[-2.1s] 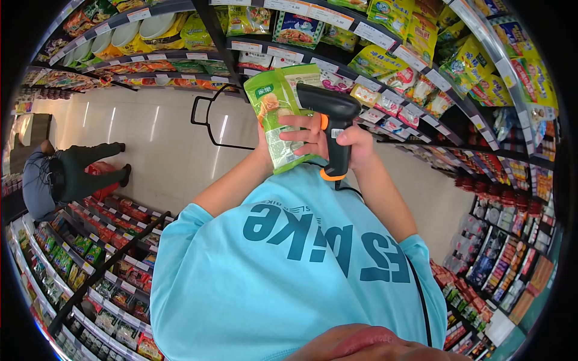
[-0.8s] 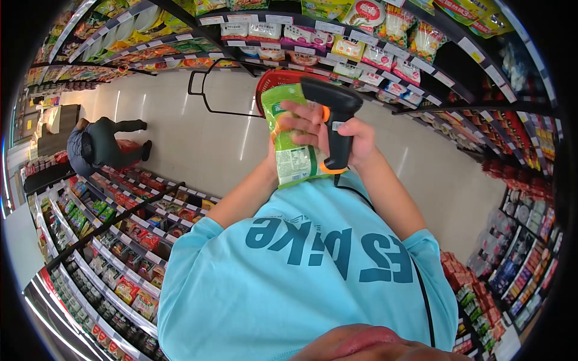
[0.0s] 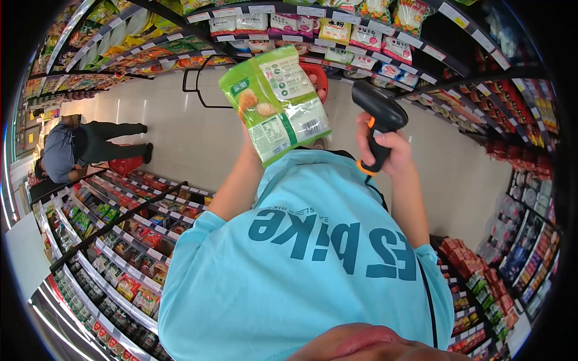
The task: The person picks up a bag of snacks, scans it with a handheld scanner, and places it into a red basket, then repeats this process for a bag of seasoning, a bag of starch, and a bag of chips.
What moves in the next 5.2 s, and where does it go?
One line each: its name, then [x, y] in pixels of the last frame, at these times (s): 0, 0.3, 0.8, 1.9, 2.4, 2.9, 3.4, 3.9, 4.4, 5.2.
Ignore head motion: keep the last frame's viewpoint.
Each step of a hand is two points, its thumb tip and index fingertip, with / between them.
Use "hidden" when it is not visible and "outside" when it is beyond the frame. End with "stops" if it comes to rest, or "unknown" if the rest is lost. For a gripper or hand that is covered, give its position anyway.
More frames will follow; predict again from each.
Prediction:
green seasoning bag: [275, 104] [264, 100] [267, 102] [260, 99] [267, 80] [272, 82] stops
black and orange handheld barcode scanner: [379, 121] [378, 150] [358, 165] [335, 106] [296, 62] [268, 41] [262, 44] [265, 51] [263, 47] [258, 35]
red and white starch bag: [223, 25] [223, 25] [223, 25] [223, 25] [223, 25] [223, 25] [223, 25] [225, 31] [226, 34] [212, 29]
left hand: [247, 83]/[297, 70] [235, 86]/[289, 65] [241, 90]/[296, 71] [235, 79]/[261, 72] [242, 55]/[258, 55] [250, 85]/[252, 90] [225, 41]/[220, 38] [224, 28]/[222, 23] [221, 32]/[222, 26] [212, 30]/[210, 35]
right hand: [385, 138]/[361, 120] [376, 172]/[363, 160] [355, 188]/[351, 179] [328, 123]/[322, 122] [286, 72]/[287, 77] [256, 49]/[262, 54] [248, 52]/[256, 56] [250, 58]/[260, 61] [247, 54]/[256, 58] [243, 44]/[252, 46]

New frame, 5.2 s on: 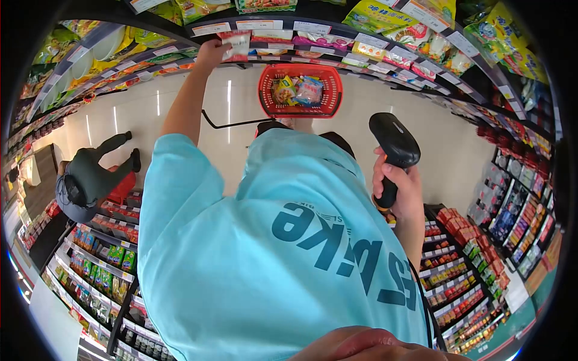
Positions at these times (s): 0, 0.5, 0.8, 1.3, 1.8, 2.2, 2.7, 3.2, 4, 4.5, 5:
black and orange handheld barcode scanner: [394, 151] [394, 138] [389, 126] [392, 158] [408, 183] [449, 196] [452, 201] [465, 207] [454, 194] [420, 176] [381, 165]
red and white starch bag: [234, 46] [256, 79] [292, 113] [298, 166] [330, 215] [402, 249] [424, 251] [426, 259] [395, 225] [341, 191] [298, 180]
left hand: [230, 45]/[224, 50] [240, 82]/[244, 74] [253, 108]/[263, 79] [281, 141]/[306, 117] [309, 183]/[311, 157] [390, 216]/[393, 200] [385, 216]/[389, 199] [385, 220]/[388, 206] [362, 229]/[373, 186] [333, 198]/[335, 165] [304, 193]/[311, 157]
right hand: [385, 167]/[377, 151] [381, 156]/[372, 129] [354, 146]/[364, 109] [350, 182]/[368, 142] [371, 203]/[388, 162] [425, 211]/[440, 177] [434, 215]/[439, 188] [442, 222]/[452, 191] [445, 197]/[434, 166] [405, 183]/[396, 144] [352, 187]/[355, 144]

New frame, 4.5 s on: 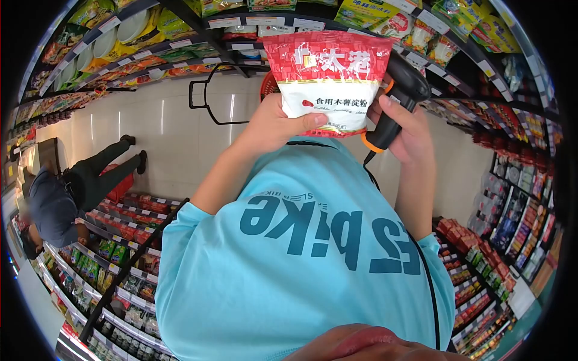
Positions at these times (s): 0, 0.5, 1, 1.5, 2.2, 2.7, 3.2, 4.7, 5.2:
black and orange handheld barcode scanner: [402, 95] [366, 93] [357, 91] [314, 88] [304, 117] [283, 104] [282, 102] [275, 90] [322, 67]
red and white starch bag: [327, 83] [297, 74] [289, 76] [276, 86] [217, 121] [249, 137] [253, 141] [256, 118] [264, 109]
left hand: [324, 117]/[326, 98] [297, 105]/[303, 87] [277, 103]/[289, 84] [255, 72]/[281, 68] [236, 87]/[245, 96] [262, 93]/[269, 101] [264, 99]/[274, 107] [275, 76]/[294, 75] [273, 76]/[298, 80]
right hand: [388, 96]/[376, 75] [342, 109]/[342, 83] [328, 110]/[326, 79] [288, 127]/[293, 93] [290, 151]/[282, 118] [287, 129]/[254, 105] [299, 121]/[256, 106] [289, 117]/[243, 90] [345, 87]/[297, 59]

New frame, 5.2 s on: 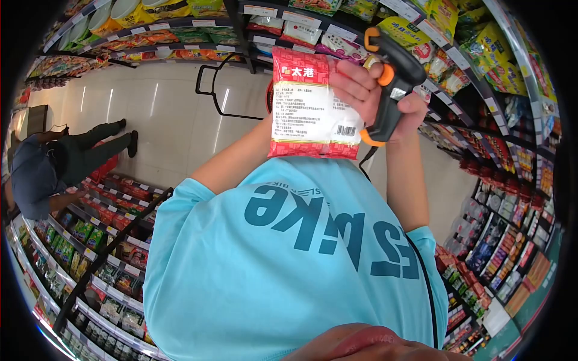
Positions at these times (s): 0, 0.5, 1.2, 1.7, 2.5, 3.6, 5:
black and orange handheld barcode scanner: [395, 81] [402, 92] [386, 129] [425, 147] [449, 152] [464, 166] [454, 172]
red and white starch bag: [315, 105] [309, 97] [325, 95] [328, 133] [330, 128] [311, 116] [307, 111]
left hand: [321, 75]/[345, 85] [316, 72]/[343, 86] [377, 89]/[396, 94] [380, 125]/[398, 141] [408, 132]/[420, 144] [392, 120]/[410, 126] [374, 113]/[405, 116]
right hand: [408, 104]/[375, 68] [413, 117]/[386, 90] [403, 161]/[372, 120] [431, 174]/[415, 145] [451, 167]/[437, 152] [464, 180]/[453, 163] [452, 184]/[445, 175]

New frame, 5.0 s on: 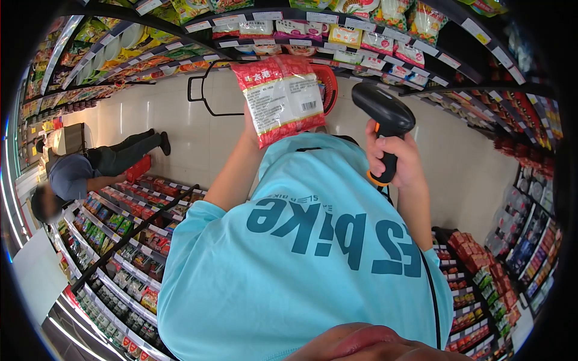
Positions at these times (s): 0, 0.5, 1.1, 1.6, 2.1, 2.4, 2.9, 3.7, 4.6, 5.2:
black and orange handheld barcode scanner: [386, 122] [399, 116] [374, 102] [334, 96] [319, 110] [320, 120] [309, 108] [249, 79] [135, 95] [151, 67]
red and white starch bag: [281, 98] [262, 81] [298, 88] [298, 88] [298, 88] [298, 88] [298, 88] [298, 88] hidden hidden
red and white starch bag: [225, 31] [225, 31] [225, 31] [225, 31] [242, 39] [242, 37] [257, 35] [140, 74] [127, 98] [135, 94]
left hand: [250, 82]/[294, 71] [248, 63]/[262, 60] [263, 112]/[259, 112] [246, 36]/[240, 34] [251, 27]/[249, 19] [250, 21]/[248, 14] [249, 43]/[243, 42] [154, 57]/[156, 59] [148, 74]/[152, 80] [175, 64]/[187, 62]
right hand: [381, 141]/[370, 130] [397, 134]/[383, 120] [370, 117]/[358, 106] [323, 107]/[322, 103] [304, 122]/[307, 117] [304, 130]/[307, 125] [289, 122]/[296, 114] [236, 97]/[244, 86] [138, 118]/[136, 103] [154, 70]/[147, 67]

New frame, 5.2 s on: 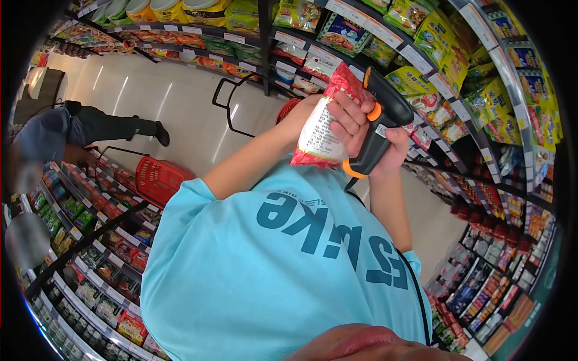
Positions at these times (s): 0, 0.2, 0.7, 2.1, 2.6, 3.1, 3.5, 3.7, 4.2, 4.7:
black and orange handheld barcode scanner: [381, 117] [373, 117] [363, 125] [393, 146] [372, 121] [418, 151] [360, 171] [341, 161] [394, 135] [380, 140]
red and white starch bag: [330, 119] [331, 130] [324, 134] [339, 122] [337, 137] [318, 115] [326, 113] [338, 120] [339, 124] [366, 128]
left hand: [334, 97]/[347, 107] [333, 100]/[351, 108] [329, 108]/[345, 117] [312, 97]/[342, 111] [328, 104]/[349, 113] [274, 85]/[317, 86] [284, 85]/[327, 89] [300, 90]/[340, 97] [302, 93]/[343, 100] [333, 96]/[366, 115]
right hand: [392, 131]/[364, 105] [384, 129]/[355, 106] [375, 140]/[343, 117] [398, 179]/[360, 126] [388, 138]/[343, 104] [425, 182]/[394, 132] [364, 210]/[351, 153] [355, 200]/[333, 157] [404, 161]/[368, 103] [393, 152]/[357, 135]

